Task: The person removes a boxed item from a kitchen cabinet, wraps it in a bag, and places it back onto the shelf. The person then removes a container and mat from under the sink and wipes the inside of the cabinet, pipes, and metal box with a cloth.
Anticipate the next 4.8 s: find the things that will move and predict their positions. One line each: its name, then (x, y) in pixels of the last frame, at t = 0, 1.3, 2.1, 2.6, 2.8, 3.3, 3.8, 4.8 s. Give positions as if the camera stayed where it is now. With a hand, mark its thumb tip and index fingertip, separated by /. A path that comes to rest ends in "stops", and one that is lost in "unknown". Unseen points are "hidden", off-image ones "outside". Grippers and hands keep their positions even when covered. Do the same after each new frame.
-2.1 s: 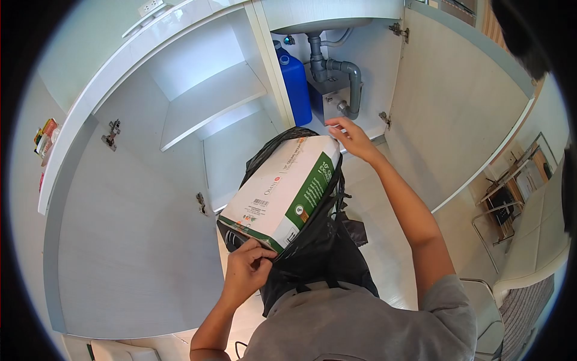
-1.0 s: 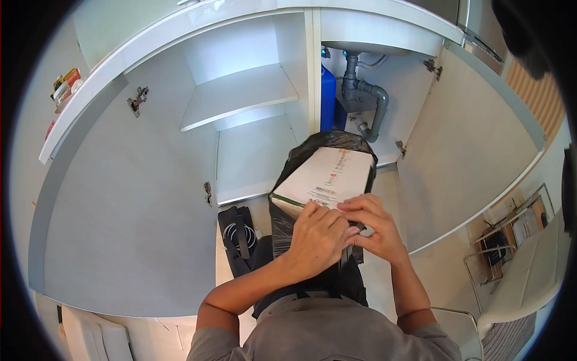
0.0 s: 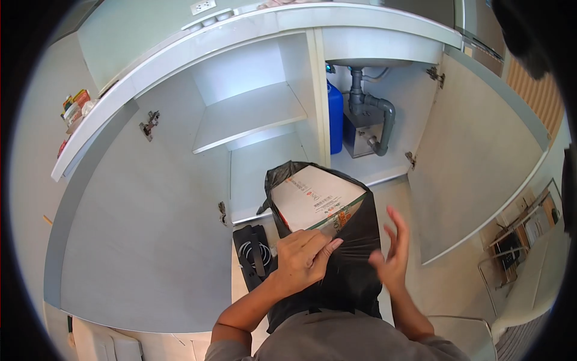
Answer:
white and green cardboard box: (317, 200) (262, 196) (230, 117) (238, 72) (242, 70) hidden hidden hidden
black plastic bag: (338, 248) (261, 234) (223, 183) (229, 112) (228, 104) (220, 125) hidden hidden
left hand: (339, 242)/(329, 245) (229, 197)/(229, 203) (169, 150)/(172, 151) (174, 86)/(164, 100) (175, 76)/(173, 80) (185, 91)/(183, 95) (194, 105)/(191, 108) (197, 102)/(196, 107)
right hand: (362, 259)/(395, 211) (277, 208)/(290, 186) (275, 146)/(286, 114) (247, 80)/(252, 63) (242, 71)/(247, 59) (249, 80)/(254, 74) (253, 89)/(257, 81) (237, 83)/(241, 72)

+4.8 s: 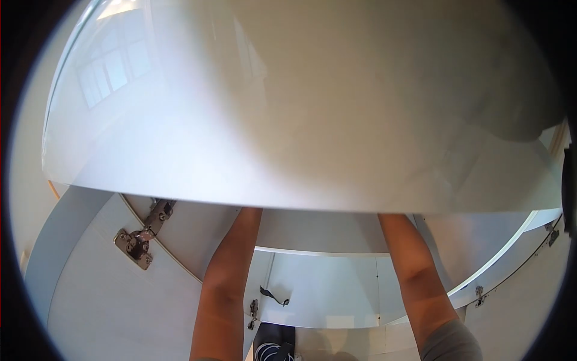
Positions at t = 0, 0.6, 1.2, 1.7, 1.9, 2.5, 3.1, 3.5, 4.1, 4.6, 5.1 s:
black plastic bag: hidden (308, 158) (310, 186) stops
flat black strips: (280, 360) (280, 360) (281, 356) (275, 356) outside outside outside outside outside outside (384, 190)
dark brown cloth: outside outside outside outside outside (339, 360) (389, 358) (378, 358) stops
left hand: (265, 157)/(260, 159) (272, 136)/(263, 126) outside outside outside outside outside outside outside outside (312, 353)/(299, 342)
right hand: (340, 152)/(350, 134) (333, 102)/(339, 87) (348, 326)/(345, 322) outside/(374, 358) outside outside outside/(386, 356) outside/(355, 359) outside outside (387, 204)/(387, 198)

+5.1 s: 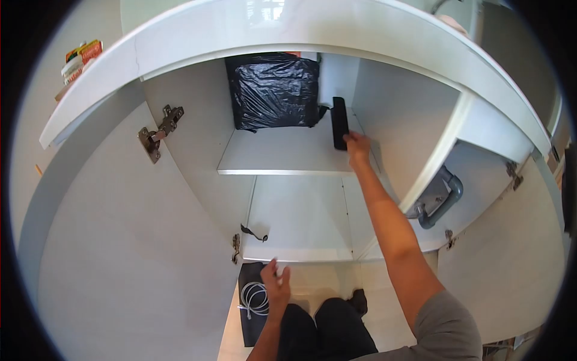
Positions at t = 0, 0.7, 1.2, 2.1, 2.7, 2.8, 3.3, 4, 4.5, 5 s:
flat black strips: (340, 123) (327, 116) (322, 112) stops
folded black mat: (254, 305) (254, 305) (260, 304) (259, 307) (281, 322) (288, 312) (303, 314) (331, 279) (349, 295) (317, 278)
coiled grey cable: (256, 299) (256, 299) (256, 299) (323, 288) (317, 285) (317, 285) (317, 285) hidden hidden hidden
dark brown cloth: (358, 302) (358, 302) (358, 302) (358, 302) (358, 302) (358, 302) (358, 302) (420, 275) (343, 237) (436, 310)
left hand: (288, 270)/(275, 261) (249, 316)/(237, 315) (252, 311)/(239, 310) (258, 322)/(249, 316) (271, 313)/(262, 289) (250, 311)/(261, 287) (296, 303)/(313, 284) (295, 290)/(315, 275) (310, 284)/(329, 271) (265, 283)/(295, 266)
right hand: (344, 135)/(344, 131) (323, 108)/(328, 111) (258, 285)/(254, 272) (334, 283)/(335, 281) (363, 344)/(362, 331) (361, 350)/(358, 340) (366, 340)/(369, 332) (418, 293)/(422, 282) (356, 285)/(351, 274) (439, 320)/(451, 305)

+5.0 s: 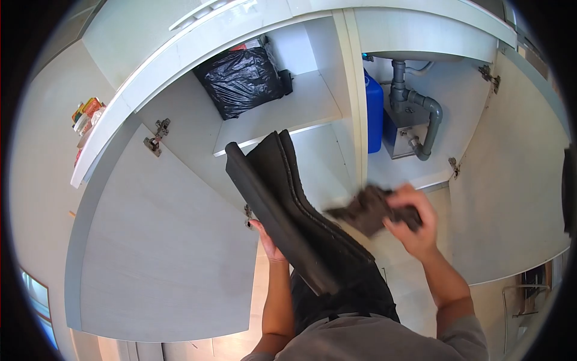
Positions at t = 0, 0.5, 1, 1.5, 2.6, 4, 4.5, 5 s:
folded black mat: (293, 212) (301, 219) (289, 225) (319, 237) (321, 220) (298, 234) (289, 209) (280, 211)
dark brown cloth: (374, 210) (287, 192) (366, 211) (351, 231) (333, 221) (287, 214) (292, 186) (338, 264)
left hand: (250, 222)/(271, 204) (258, 228)/(276, 213) (264, 228)/(289, 216) (293, 233)/(282, 216) (312, 222)/(314, 218) (252, 228)/(273, 216) (254, 221)/(274, 208) (232, 227)/(254, 206)
right hand: (380, 222)/(382, 200) (301, 229)/(289, 223) (364, 202)/(356, 198) (319, 210)/(310, 189) (330, 239)/(327, 201) (310, 244)/(288, 247) (302, 202)/(274, 178) (347, 283)/(332, 283)

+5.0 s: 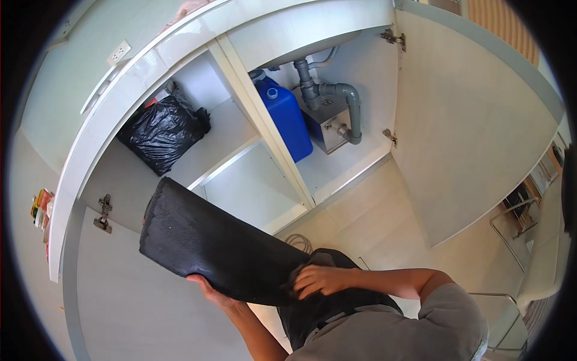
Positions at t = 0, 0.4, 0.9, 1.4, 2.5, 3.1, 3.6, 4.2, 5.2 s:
folded black mat: (225, 248) (272, 237) (345, 207) (318, 138) (306, 119) hidden hidden hidden hidden
coiled grey cable: (298, 245) (298, 245) (298, 245) (298, 245) (298, 245) (294, 248) (289, 242) (204, 199) hidden
small clear plastic packet: hidden hidden hidden hidden (273, 277) (273, 277) (263, 277) (203, 210) hidden
dark brown cloth: (305, 274) (332, 240) (357, 215) (379, 191) hidden (318, 247) stops
left hand: (189, 277)/(202, 251) (234, 250)/(247, 231) (350, 227)/(345, 221) (327, 135)/(319, 134) (297, 262)/(292, 257) (281, 279)/(271, 274) (266, 274)/(262, 276) (201, 215)/(195, 209) (130, 135)/(130, 134)
right hand: (320, 288)/(304, 294) (345, 242)/(331, 229) (369, 231)/(366, 218) (373, 162)/(365, 145) (292, 86)/(293, 87) (300, 247)/(303, 230) (289, 239)/(292, 233) (205, 179)/(208, 179) (153, 96)/(157, 93)

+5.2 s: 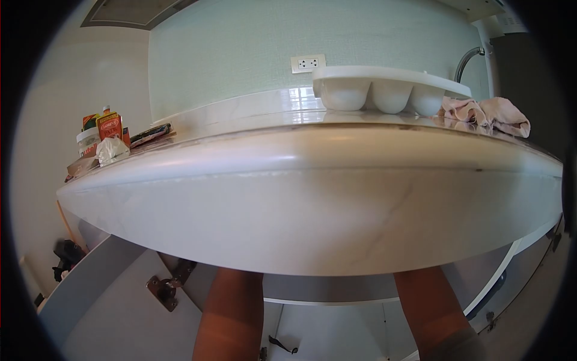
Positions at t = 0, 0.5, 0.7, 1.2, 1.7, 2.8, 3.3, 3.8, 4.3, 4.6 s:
torn black plastic scrap: (282, 345) (282, 345) (282, 345) (283, 345) outside outside outside outside hidden hidden
folded black mat: hidden hidden hidden hidden hidden (450, 237) (450, 237) (428, 230) (491, 272) (508, 319)
dark brown cloth: outside outside outside outside (371, 329) (453, 330) (453, 329) (468, 334) (503, 284) hidden
blue plastic jerrycan: (503, 246) (503, 246) (503, 246) (503, 246) (503, 246) (503, 246) (479, 277) (459, 277) (517, 317) hidden
left hand: (277, 175)/(276, 172) (270, 180)/(266, 172) (261, 259)/(261, 252) (292, 358)/(294, 348) outside (454, 328)/(455, 320) (449, 239)/(438, 234) (428, 231)/(424, 217) (481, 270)/(464, 264) (484, 332)/(469, 326)
right hand: (337, 155)/(341, 153) (330, 167)/(333, 161) (342, 293)/(341, 283) outside (360, 340)/(364, 334) (445, 339)/(450, 330) (450, 339)/(451, 331) (478, 314)/(472, 328) (501, 262)/(493, 269) (518, 334)/(504, 330)

